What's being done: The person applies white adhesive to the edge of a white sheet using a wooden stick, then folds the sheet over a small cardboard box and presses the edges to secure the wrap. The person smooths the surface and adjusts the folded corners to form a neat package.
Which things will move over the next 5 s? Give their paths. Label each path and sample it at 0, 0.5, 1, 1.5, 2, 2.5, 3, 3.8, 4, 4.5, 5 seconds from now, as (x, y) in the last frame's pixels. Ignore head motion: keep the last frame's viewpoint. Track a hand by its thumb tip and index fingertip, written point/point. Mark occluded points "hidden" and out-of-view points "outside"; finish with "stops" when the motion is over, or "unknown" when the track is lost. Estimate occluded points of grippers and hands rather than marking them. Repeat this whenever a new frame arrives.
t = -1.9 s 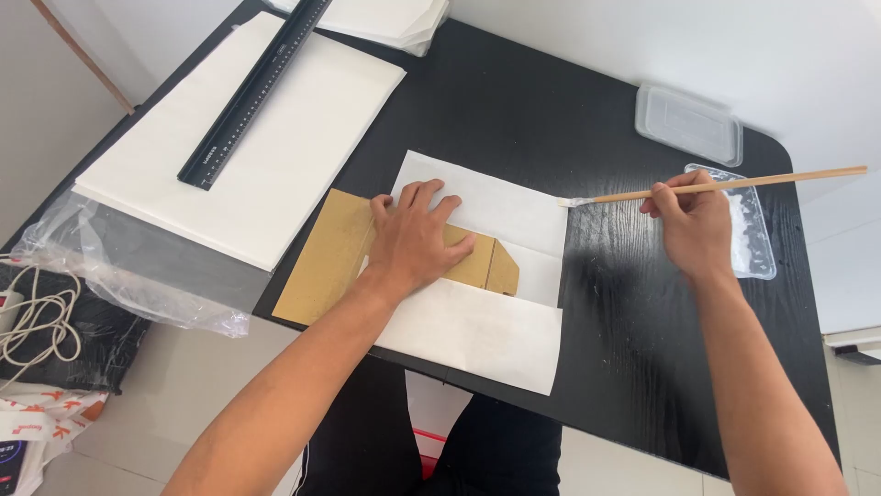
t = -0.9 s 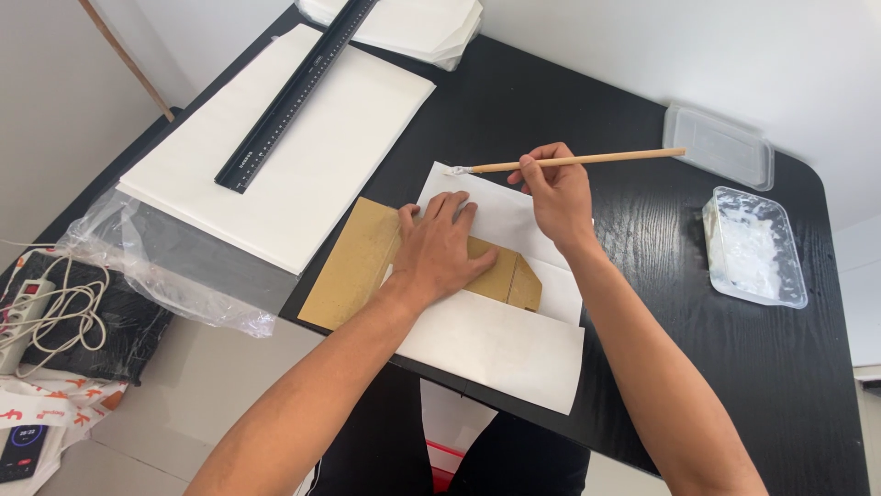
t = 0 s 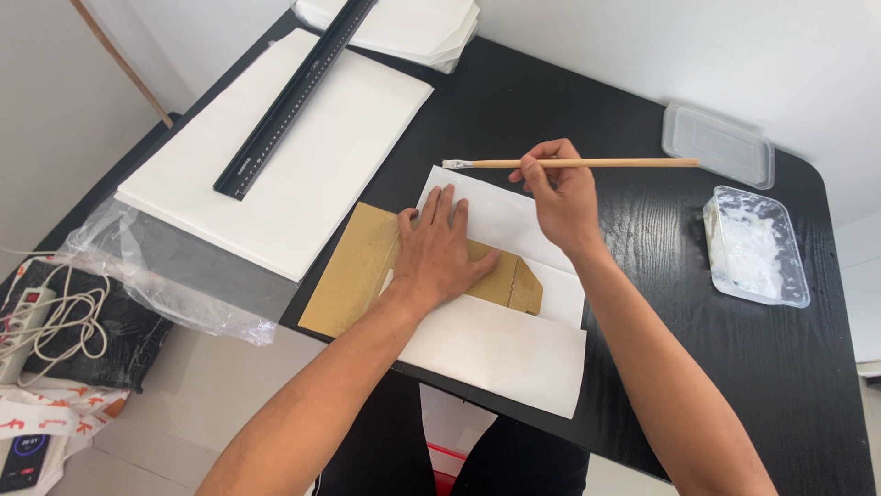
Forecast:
long wooden glue brush: (570, 163) (558, 168) (594, 162) (585, 196) (576, 213) (562, 204) (616, 188) (716, 216) (713, 221) (717, 229) (757, 222)
right hand: (527, 154)/(524, 159) (514, 162)/(509, 164) (545, 163)/(538, 158) (541, 197)/(536, 185) (528, 207)/(523, 200) (519, 197)/(514, 190) (564, 168)/(553, 169) (662, 204)/(662, 210) (654, 210)/(653, 208) (658, 221)/(656, 218) (699, 212)/(699, 215)

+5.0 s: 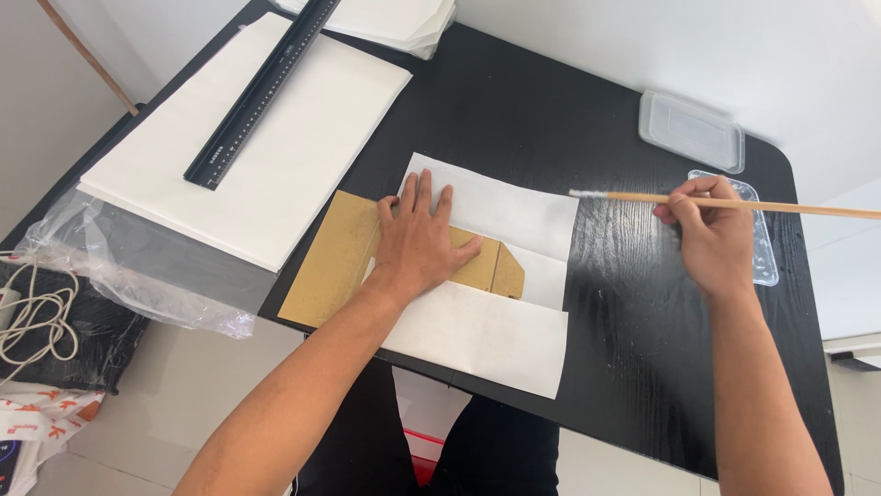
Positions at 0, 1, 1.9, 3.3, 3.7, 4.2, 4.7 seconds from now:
long wooden glue brush: (730, 204) (645, 182) (735, 208) (788, 321) stops
folded white paper sheet: (480, 276) (480, 276) (477, 276) (486, 287) (489, 302) (484, 297) (481, 294)
flat brown cardboard box: (398, 263) (398, 264) (396, 264) (407, 262) (421, 268) (415, 268) (419, 259)
left hand: (479, 237)/(447, 187) (484, 241)/(447, 194) (483, 242)/(447, 195) (496, 252)/(473, 241) (404, 314)/(396, 317) (401, 358)/(401, 334) (397, 335)/(398, 313)
right hand: (675, 195)/(674, 197) (596, 173)/(592, 180) (677, 198)/(671, 203) (767, 340)/(793, 306) (745, 386)/(738, 382) (627, 346)/(614, 330) (621, 322)/(596, 295)

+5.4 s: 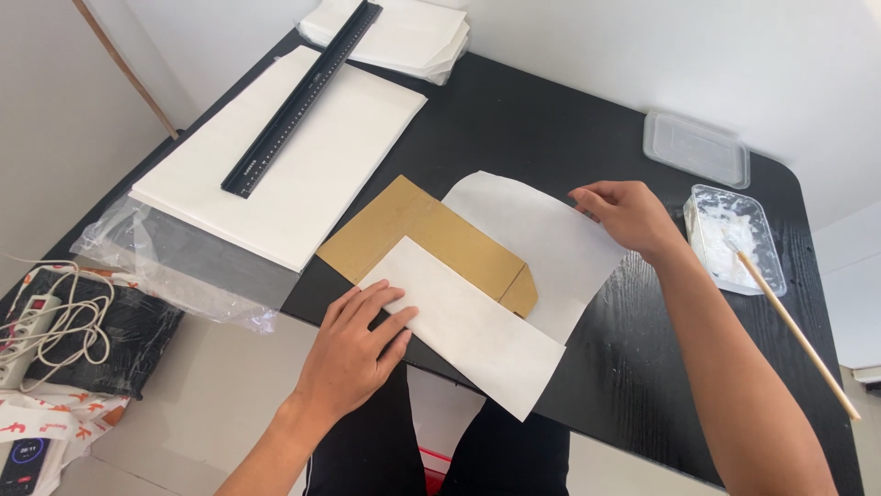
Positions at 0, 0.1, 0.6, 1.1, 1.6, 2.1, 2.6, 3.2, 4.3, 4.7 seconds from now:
left hand: (406, 332)/(414, 315) (408, 333)/(418, 315) (426, 340)/(429, 315) (456, 324)/(456, 298) (459, 320)/(460, 293) (458, 319)/(460, 292) (457, 319)/(459, 292) (475, 329)/(461, 267) (467, 328)/(469, 273) (400, 299)/(422, 300)
right hand: (580, 192)/(570, 203) (565, 190)/(557, 204) (559, 191)/(553, 200) (511, 253)/(514, 251) (505, 273)/(509, 275) (503, 282)/(510, 283) (500, 288)/(507, 285) (495, 302)/(502, 285) (572, 351)/(588, 327) (603, 312)/(602, 312)

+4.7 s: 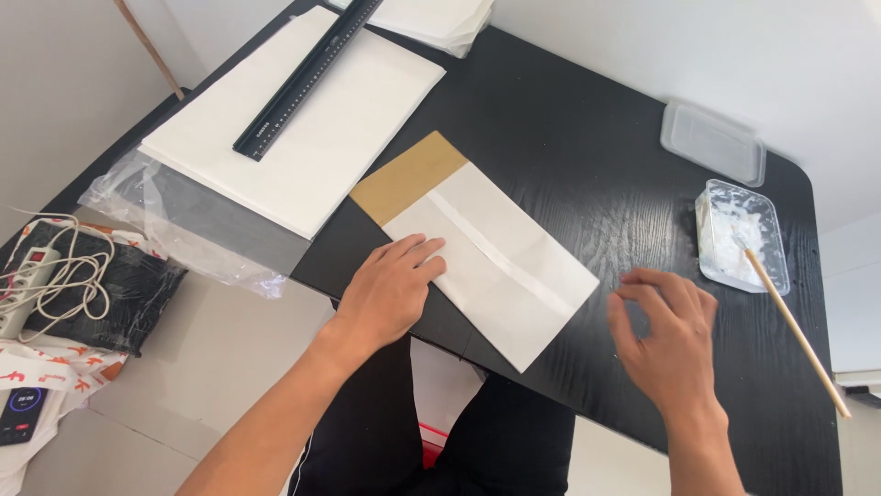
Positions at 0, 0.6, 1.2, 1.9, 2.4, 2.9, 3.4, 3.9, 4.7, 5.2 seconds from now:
folded white paper sheet: (491, 260) (466, 273) (477, 263) (476, 262) (476, 256) (482, 236) (483, 234) (485, 238) (494, 251) (491, 253)
flat brown cardboard box: (450, 220) (465, 221) (472, 211) (476, 211) (475, 205) (479, 188) (483, 186) (485, 189) (488, 206) (486, 208)
left hand: (412, 275)/(433, 277) (422, 221)/(431, 237) (427, 220)/(444, 224) (461, 253)/(471, 241) (476, 284)/(472, 273) (476, 305)/(470, 291) (474, 268)/(480, 243) (461, 250)/(472, 242) (441, 349)/(455, 287) (426, 366)/(447, 335)
right hand: (616, 299)/(614, 300) (492, 218)/(474, 206) (490, 229)/(476, 223) (490, 226)/(479, 194) (491, 218)/(480, 189) (493, 204)/(485, 179) (496, 202)/(490, 177) (499, 204)/(491, 175) (509, 209)/(495, 182) (508, 211)/(495, 183)

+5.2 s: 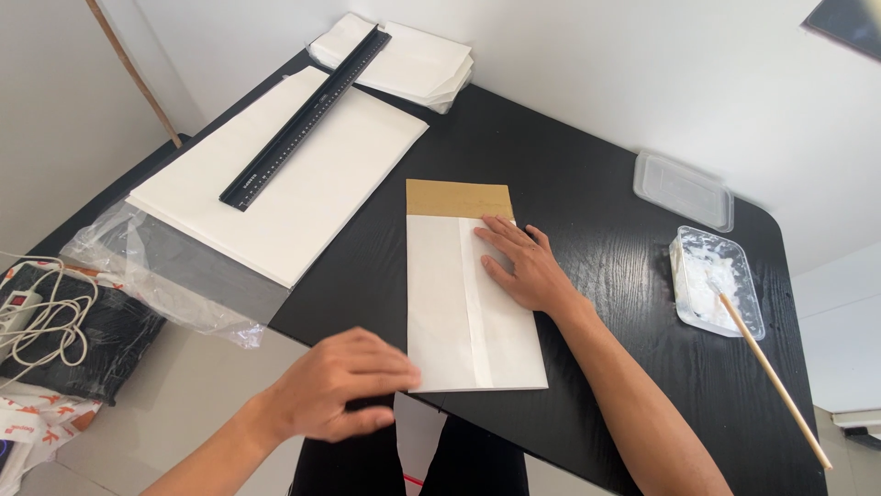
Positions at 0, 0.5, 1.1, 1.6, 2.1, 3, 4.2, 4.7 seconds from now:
left hand: (395, 420)/(420, 387) (430, 288)/(436, 275) (420, 291)/(436, 281) (462, 341)/(464, 315) (463, 352)/(466, 309) (462, 365)/(467, 312) (460, 366)/(462, 321) (461, 382)/(475, 321)

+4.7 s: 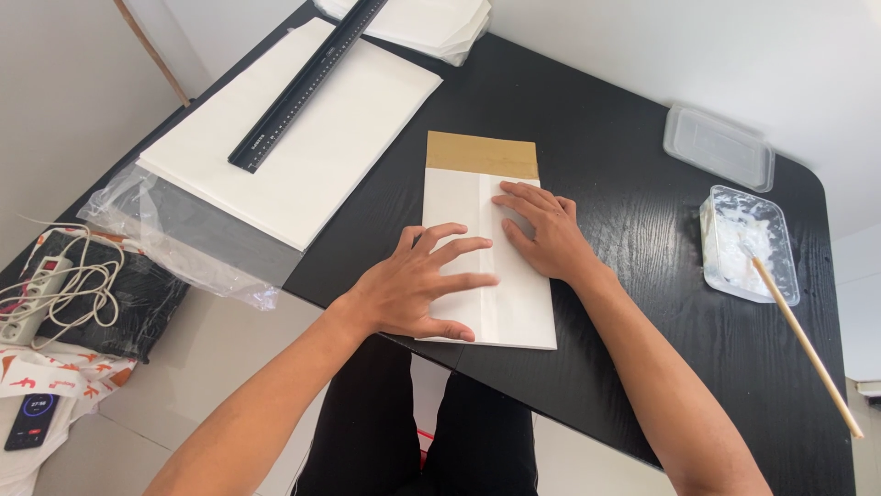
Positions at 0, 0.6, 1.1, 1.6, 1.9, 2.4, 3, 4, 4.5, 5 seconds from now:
left hand: (477, 346)/(492, 286) (475, 358)/(477, 310) (474, 356)/(472, 313) (480, 329)/(476, 295) (472, 275)/(463, 253) (448, 251)/(445, 235) (444, 255)/(453, 240) (444, 253)/(455, 233) (447, 251)/(453, 234) (448, 254)/(456, 250)
right hand: (506, 224)/(495, 204) (506, 223)/(495, 204) (508, 223)/(495, 203) (508, 223)/(496, 204) (508, 224)/(497, 205) (506, 226)/(495, 204) (503, 228)/(494, 205) (484, 314)/(474, 262) (457, 396)/(455, 354) (439, 387)/(462, 333)

